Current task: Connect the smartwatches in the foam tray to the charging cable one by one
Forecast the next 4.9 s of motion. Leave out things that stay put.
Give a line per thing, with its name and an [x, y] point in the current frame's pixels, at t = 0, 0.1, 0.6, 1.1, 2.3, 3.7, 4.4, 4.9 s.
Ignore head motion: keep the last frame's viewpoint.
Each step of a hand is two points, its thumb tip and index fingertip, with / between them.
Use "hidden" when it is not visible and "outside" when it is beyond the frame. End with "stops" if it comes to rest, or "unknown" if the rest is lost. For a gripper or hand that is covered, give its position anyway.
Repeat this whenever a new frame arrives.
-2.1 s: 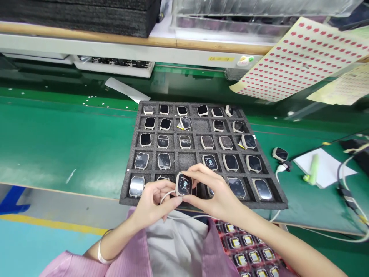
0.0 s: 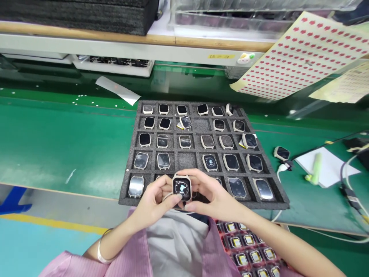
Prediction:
black charging dock with white cable: hidden hidden hidden hidden [159, 179] hidden [150, 190] hidden
silver square smartwatch: [182, 188] [182, 188] [182, 188] [181, 193] hidden [187, 157] stops
silver square smartwatch: [163, 160] [163, 160] [163, 160] [163, 160] [163, 160] [160, 181] stops
left hand: [182, 195]/[177, 192] [182, 194]/[177, 193] [182, 194]/[177, 193] [180, 200]/[175, 196] [165, 187]/[165, 178] [165, 190]/[164, 186] [161, 186]/[162, 183] [161, 186]/[162, 180]
right hand: [185, 206]/[179, 175] [185, 204]/[179, 175] [187, 200]/[178, 176] [189, 192]/[176, 179] [174, 163]/[168, 154] [160, 194]/[156, 178] [159, 191]/[152, 176] [159, 190]/[152, 175]

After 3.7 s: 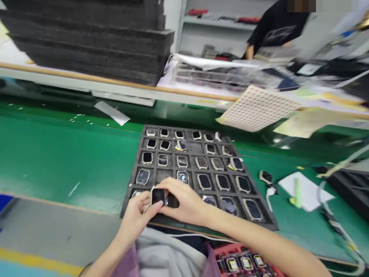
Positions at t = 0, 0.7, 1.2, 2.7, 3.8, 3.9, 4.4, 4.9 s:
black charging dock with white cable: hidden [149, 204] hidden [141, 190] [138, 210] [138, 208] [144, 197] [149, 204]
silver square smartwatch: [159, 196] [156, 198] [156, 197] hidden [163, 173] stops
silver square smartwatch: [142, 176] [142, 176] [142, 176] [145, 166] [143, 202] [144, 200] [150, 189] [150, 171]
left hand: [163, 204]/[161, 201] [160, 200]/[159, 199] [159, 200]/[160, 196] [145, 198]/[147, 192] [149, 206]/[149, 207] [150, 202]/[151, 202] [155, 193]/[154, 194] [154, 213]/[152, 208]
right hand: [158, 209]/[156, 193] [158, 204]/[152, 189] [158, 204]/[152, 189] [144, 168]/[143, 160] [148, 210]/[138, 194] [150, 205]/[140, 190] [154, 196]/[146, 181] [149, 178]/[147, 166]

